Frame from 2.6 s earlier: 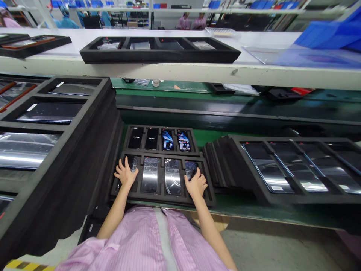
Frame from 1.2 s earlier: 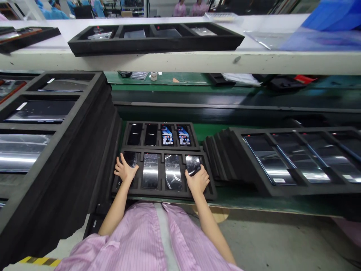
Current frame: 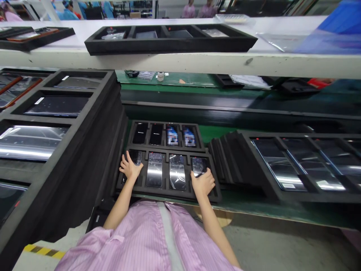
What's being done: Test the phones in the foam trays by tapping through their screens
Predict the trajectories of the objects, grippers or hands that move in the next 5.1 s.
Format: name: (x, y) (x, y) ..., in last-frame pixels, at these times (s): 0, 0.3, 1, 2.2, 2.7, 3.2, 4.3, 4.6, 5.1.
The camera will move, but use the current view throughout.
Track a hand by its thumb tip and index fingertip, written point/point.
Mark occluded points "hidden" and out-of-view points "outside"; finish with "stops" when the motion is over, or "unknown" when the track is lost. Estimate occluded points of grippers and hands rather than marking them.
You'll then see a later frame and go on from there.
left hand: (140, 163)/(126, 152) (141, 163)/(127, 152) (140, 163)/(129, 151) (140, 163)/(128, 151) (140, 163)/(128, 151) (140, 163)/(128, 152) (155, 171)/(149, 159) (162, 167)/(155, 154) (161, 167)/(155, 153)
right hand: (194, 172)/(208, 169) (180, 170)/(193, 164) (171, 169)/(182, 164) stops

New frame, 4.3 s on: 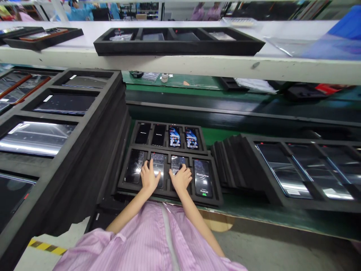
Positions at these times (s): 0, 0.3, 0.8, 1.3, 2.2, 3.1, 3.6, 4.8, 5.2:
left hand: (157, 171)/(151, 159) (164, 168)/(157, 155) (163, 167)/(157, 154) (163, 167)/(156, 154) (152, 166)/(147, 157) (141, 166)/(131, 159) (133, 156)/(144, 154) (118, 154)/(135, 154) (129, 155)/(149, 158)
right hand: (172, 170)/(183, 165) (172, 170)/(183, 166) (172, 170)/(182, 167) (172, 170)/(182, 166) (172, 170)/(184, 165) (193, 178)/(198, 174) (204, 179)/(203, 176) (171, 197)/(171, 193) (173, 194)/(172, 189)

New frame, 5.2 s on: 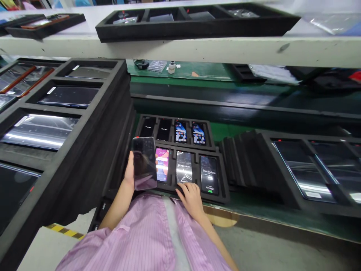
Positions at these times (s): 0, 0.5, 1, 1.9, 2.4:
black smartphone: (144, 163) (152, 167) (154, 168) (177, 169) (194, 170)
left hand: (133, 149)/(154, 153) (141, 152)/(161, 153) (142, 153)/(162, 154) unknown
right hand: (178, 190)/(177, 185) (179, 188)/(177, 183) (180, 188)/(178, 183) (181, 185)/(183, 182) (190, 189)/(187, 185)

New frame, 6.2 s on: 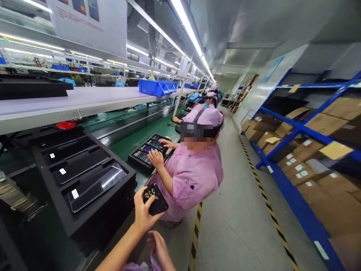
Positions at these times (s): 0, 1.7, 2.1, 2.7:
black smartphone: (155, 199) (146, 157) (160, 152) (160, 152)
left hand: (160, 207)/(155, 195) (142, 166)/(141, 163) (147, 167)/(146, 163) (144, 167)/(145, 165)

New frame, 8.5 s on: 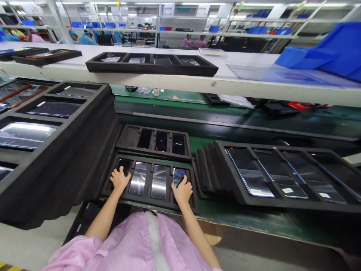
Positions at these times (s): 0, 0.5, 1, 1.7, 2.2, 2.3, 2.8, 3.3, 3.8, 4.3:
left hand: (128, 173)/(123, 169) (128, 174)/(122, 169) (129, 174)/(122, 168) (113, 184)/(114, 176) (113, 186)/(114, 177) (112, 187)/(114, 177) (113, 186)/(114, 177) (112, 186)/(116, 177) (120, 184)/(121, 175) (112, 188)/(117, 176)

